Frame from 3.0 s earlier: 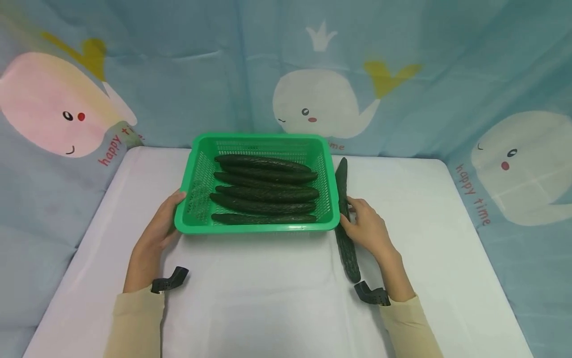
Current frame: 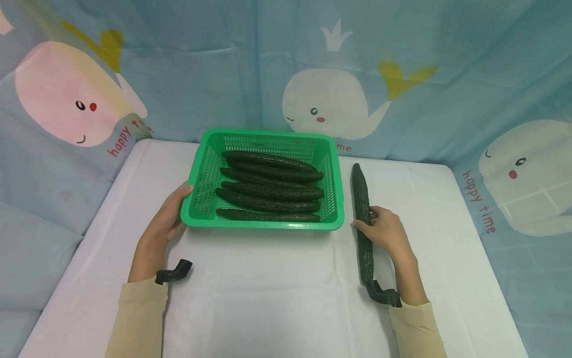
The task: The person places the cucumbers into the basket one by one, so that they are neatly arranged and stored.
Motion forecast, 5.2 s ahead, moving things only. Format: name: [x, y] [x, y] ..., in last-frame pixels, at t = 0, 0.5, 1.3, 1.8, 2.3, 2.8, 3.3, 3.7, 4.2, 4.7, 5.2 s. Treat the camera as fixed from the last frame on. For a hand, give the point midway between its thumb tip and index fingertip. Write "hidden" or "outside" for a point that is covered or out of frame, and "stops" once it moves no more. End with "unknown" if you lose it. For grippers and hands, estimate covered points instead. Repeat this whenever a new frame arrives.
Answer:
long dark green cucumber: [363, 224] [367, 224] [368, 225] [365, 226] [363, 219] [371, 212] [375, 197] [367, 180] [343, 169] [314, 166] [286, 160]
right hand: [359, 215] [363, 213] [365, 210] [358, 211] [360, 208] [368, 201] [371, 188] [361, 174] [336, 163] [303, 159] [273, 154]

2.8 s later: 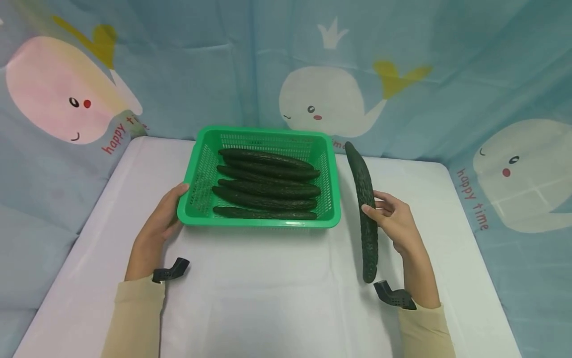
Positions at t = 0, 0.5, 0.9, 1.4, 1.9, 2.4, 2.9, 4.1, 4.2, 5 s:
long dark green cucumber: [367, 210] [371, 195] [364, 179] [340, 168] [311, 164] [283, 158] [268, 165] [273, 184] stops
right hand: [364, 199] [367, 186] [358, 172] [333, 161] [299, 157] [269, 152] [256, 159] [278, 167] [282, 167] [327, 171]

